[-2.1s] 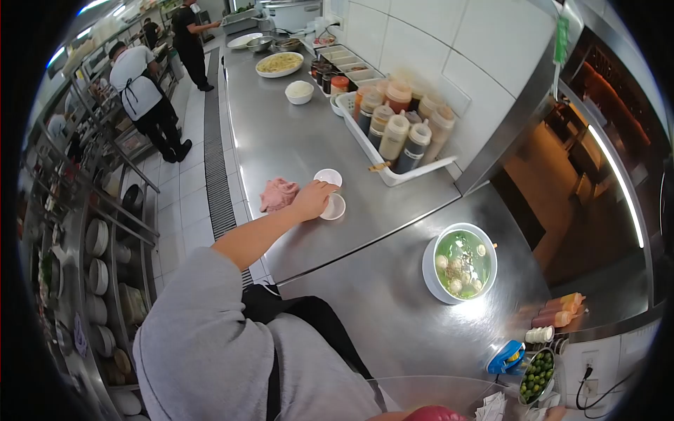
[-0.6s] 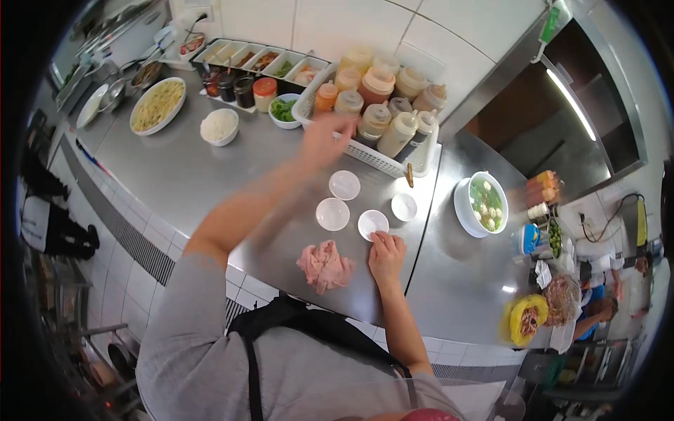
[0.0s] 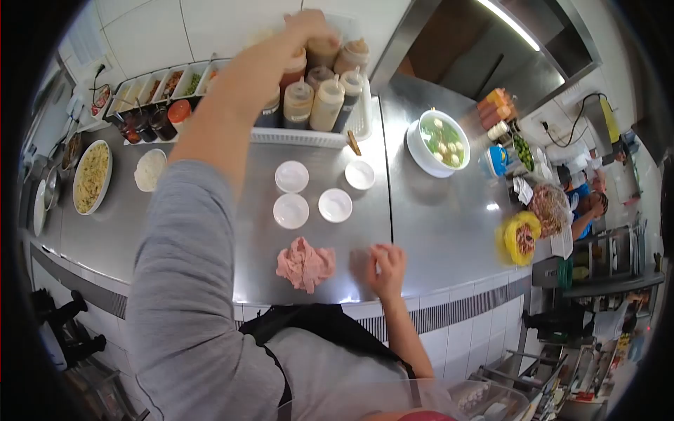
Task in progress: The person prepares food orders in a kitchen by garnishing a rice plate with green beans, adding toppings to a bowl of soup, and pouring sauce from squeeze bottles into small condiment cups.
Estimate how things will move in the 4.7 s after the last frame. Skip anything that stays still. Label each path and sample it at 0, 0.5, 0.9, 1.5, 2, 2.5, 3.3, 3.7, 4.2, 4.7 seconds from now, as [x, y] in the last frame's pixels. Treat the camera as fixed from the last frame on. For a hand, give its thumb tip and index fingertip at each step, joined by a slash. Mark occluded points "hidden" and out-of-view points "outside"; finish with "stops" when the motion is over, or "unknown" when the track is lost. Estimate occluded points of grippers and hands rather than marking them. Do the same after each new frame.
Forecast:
brown sauce squeeze bottle: [322, 49] [437, 112] [424, 192] [422, 173] [424, 199] [435, 193] [395, 15] [321, 5] [342, 135] [422, 225]
small white condiment cup: [291, 210] [291, 210] [291, 210] [291, 210] [291, 210] [291, 210] [291, 210] [291, 210] [298, 212] [350, 216]
small white condiment cup: [335, 205] [335, 205] [335, 205] [339, 208] [357, 198] [370, 184] stops
left hand: [332, 42]/[316, 23] [520, 75]/[479, 25] [321, 222]/[309, 199] [339, 223]/[325, 197] [358, 212]/[344, 189] [376, 196]/[360, 170] [290, 203]/[289, 198] [241, 223]/[237, 216] [304, 226]/[284, 198] [351, 233]/[343, 195]
right hand: [375, 255]/[373, 244] [417, 99]/[457, 71] [423, 192]/[421, 163] [413, 169]/[411, 160] [429, 198]/[422, 182] [435, 191]/[430, 181] outside outside [327, 141]/[351, 79] [411, 224]/[390, 198]

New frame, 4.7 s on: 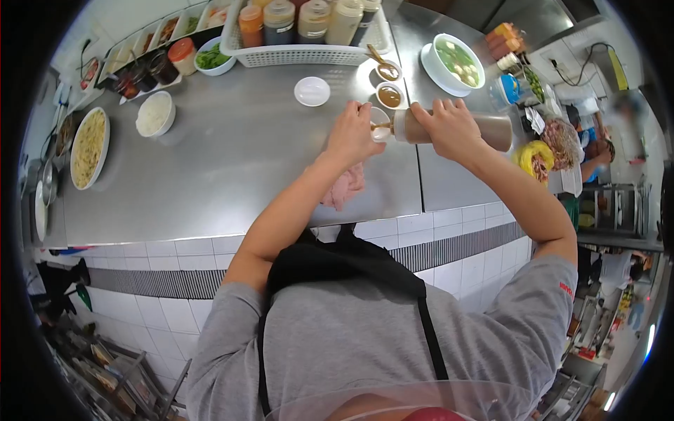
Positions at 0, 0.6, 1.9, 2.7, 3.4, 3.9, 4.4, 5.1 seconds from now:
brown sauce squeeze bottle: [453, 129] [489, 135] outside stops
yellow sauce squeeze bottle: outside outside outside outside [386, 82] [417, 142] [391, 139] [390, 116]
small white condiment cup: [312, 92] [312, 92] [312, 92] [312, 92] [312, 92] [312, 92] [322, 95] [314, 110]
small white condiment cup: [377, 124] [432, 113] [420, 108] stops
left hand: [380, 142]/[369, 103] [434, 126]/[427, 94] [289, 114]/[277, 98] [288, 116]/[278, 102] [387, 135]/[352, 67] [321, 112]/[281, 72] [321, 110]/[309, 78] [317, 125]/[303, 93]
right hand: [441, 130]/[420, 102] [479, 132]/[470, 111] outside outside [389, 103]/[421, 31] [397, 149]/[431, 115] [374, 144]/[392, 96] [377, 124]/[360, 93]

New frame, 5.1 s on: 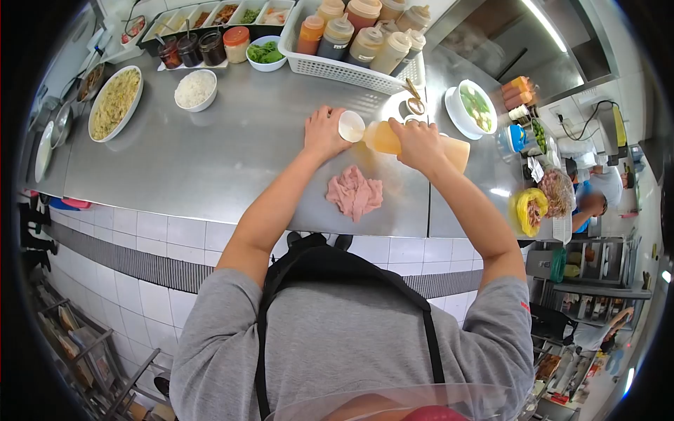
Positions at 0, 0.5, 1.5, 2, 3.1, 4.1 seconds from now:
yellow sauce squeeze bottle: [415, 145] [413, 145] outside outside outside outside
white bowl of rice: [196, 89] [196, 89] [196, 89] [196, 89] [196, 89] [220, 89]
small metal spoon: [268, 3] [268, 3] [268, 3] [268, 3] hidden outside
left hand: [351, 140]/[344, 109] [347, 142]/[341, 108] [307, 134]/[300, 127] [306, 134]/[299, 126] [200, 106]/[170, 83] [208, 114]/[194, 85]
right hand: [405, 150]/[395, 120] [406, 141]/[397, 123] outside outside [258, 3]/[262, 3] outside

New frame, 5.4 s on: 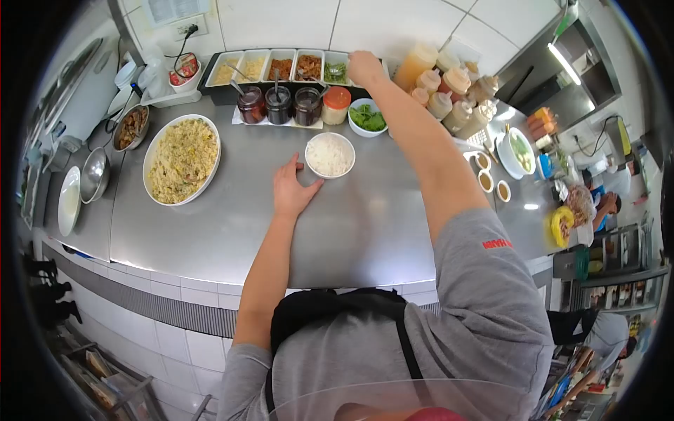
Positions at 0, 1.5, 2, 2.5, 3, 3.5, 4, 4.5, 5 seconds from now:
small white condiment cup: hidden [500, 190] [498, 140] [474, 123] [486, 126] [486, 126] [486, 126] hidden hidden
small white condiment cup: [503, 191] [503, 191] [503, 191] [503, 191] [503, 191] [503, 182] [502, 163] stops
small white condiment cup: [485, 181] [485, 181] [485, 181] [486, 180] [485, 167] [483, 160] stops
small white condiment cup: [482, 161] [482, 161] [482, 161] [482, 161] [484, 148] stops
white bowl of rice: [330, 155] [439, 168] stops
pink cloth: [451, 245] [451, 245] [451, 245] [451, 245] [451, 245] [451, 245] [451, 245] [434, 245] [392, 232]
left hand: [320, 179]/[296, 150] [449, 189]/[437, 147] [491, 198]/[478, 173] [491, 192]/[480, 170] [492, 178]/[480, 159] [486, 175]/[474, 150] [474, 176]/[473, 169] [448, 204]/[447, 198] [208, 216]/[202, 216]
right hand: [353, 58]/[354, 56] [496, 196]/[509, 179] [495, 146]/[503, 132] [468, 127]/[474, 114] [511, 170]/[512, 159] [502, 190]/[511, 169] [500, 170]/[511, 156] [447, 259]/[446, 236] [398, 243]/[394, 221]

